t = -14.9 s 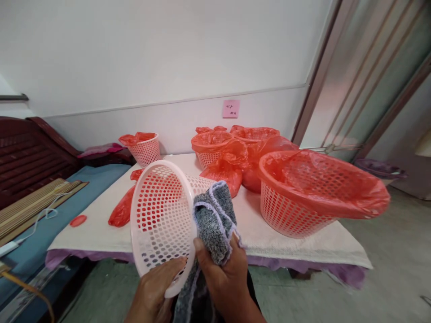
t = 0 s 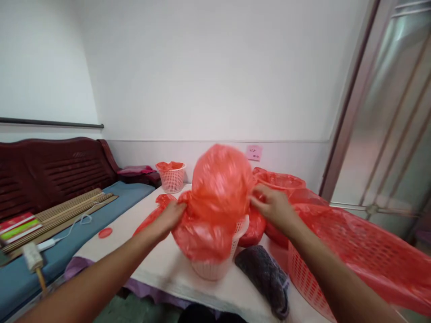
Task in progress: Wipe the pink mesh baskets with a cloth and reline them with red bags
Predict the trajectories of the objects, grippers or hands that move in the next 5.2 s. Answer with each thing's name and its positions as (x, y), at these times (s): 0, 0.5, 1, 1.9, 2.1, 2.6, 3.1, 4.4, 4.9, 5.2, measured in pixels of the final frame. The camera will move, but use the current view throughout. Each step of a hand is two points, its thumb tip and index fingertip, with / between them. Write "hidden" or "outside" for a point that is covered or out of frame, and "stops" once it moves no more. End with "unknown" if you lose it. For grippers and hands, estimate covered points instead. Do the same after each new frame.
pale pink mesh basket: (214, 257) (214, 257) (214, 257) (219, 235) (218, 239) (212, 242) (219, 242) (214, 242) (209, 247) (215, 249)
red plastic bag: (214, 205) (216, 209) (212, 214) (211, 222) (209, 239) (204, 257) (210, 250) (212, 258) (209, 263) (208, 266)
right hand: (257, 196)/(262, 202) (264, 186)/(266, 194) (246, 199)/(251, 205) (244, 220)/(247, 220) (247, 225)/(244, 223) (246, 231)/(245, 224) (251, 219)/(252, 216) (254, 230)/(253, 229) (247, 234)/(245, 230) (249, 237)/(247, 232)

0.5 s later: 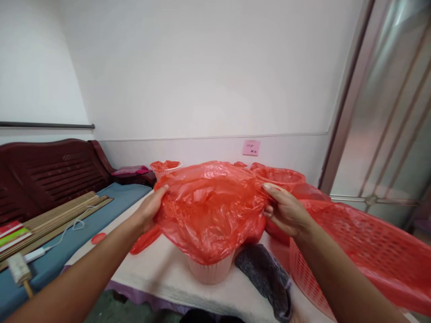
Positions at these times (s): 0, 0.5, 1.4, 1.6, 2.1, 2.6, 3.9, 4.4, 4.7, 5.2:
pale pink mesh basket: (211, 265) (211, 265) (213, 245) (212, 250) (203, 258) (209, 259) (204, 257) (197, 267) (201, 270) (201, 263)
red plastic bag: (210, 211) (207, 215) (207, 223) (205, 241) (199, 264) (205, 256) (208, 264) (203, 271) (202, 277) (203, 273)
right hand: (262, 184)/(265, 192) (244, 198)/(249, 204) (242, 219)/(245, 219) (245, 225)/(242, 223) (244, 232)/(243, 225) (249, 220)/(250, 216) (252, 232)/(252, 230) (244, 238)/(242, 233) (247, 241)/(244, 235) (247, 235)/(243, 228)

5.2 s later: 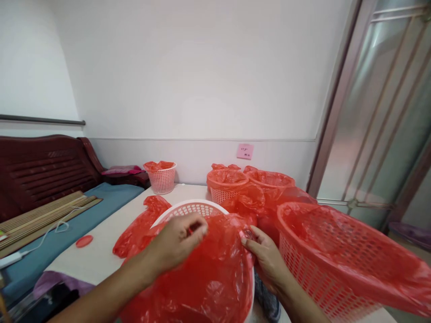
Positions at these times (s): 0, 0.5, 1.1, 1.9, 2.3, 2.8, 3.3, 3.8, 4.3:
pale pink mesh basket: (194, 262) (194, 262) (193, 264) (190, 268) (189, 266) (194, 265) (194, 261) (195, 264) (203, 265)
red plastic bag: (195, 274) (188, 278) (191, 285) (185, 269) (184, 266) (189, 264) (190, 259) (192, 262) (199, 261)
left hand: (205, 228)/(206, 235) (197, 234)/(194, 230) (200, 260)/(194, 249) (203, 204)/(194, 207) (199, 201)/(190, 203) (203, 198)/(191, 204) (203, 195)/(195, 202) (200, 200)/(198, 201) unknown
right hand: (239, 235)/(236, 228) (239, 240)/(237, 231) (241, 244)/(244, 246) (239, 243)/(236, 230) (238, 244)/(235, 230) (241, 231)/(241, 228) (240, 227)/(241, 234) (247, 229)/(246, 230) (247, 234)/(246, 237)

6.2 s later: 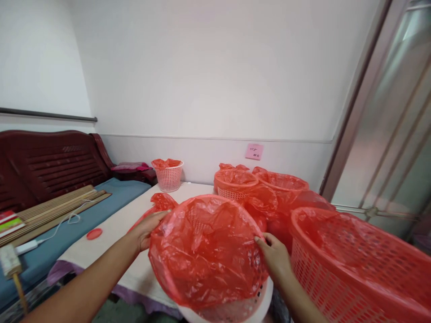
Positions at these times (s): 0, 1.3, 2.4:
pale pink mesh basket: (212, 265) (206, 246) (206, 243)
red plastic bag: (207, 251) (206, 223) (206, 226)
right hand: (257, 236)/(255, 240) (247, 235)/(247, 242) (242, 245)/(245, 248)

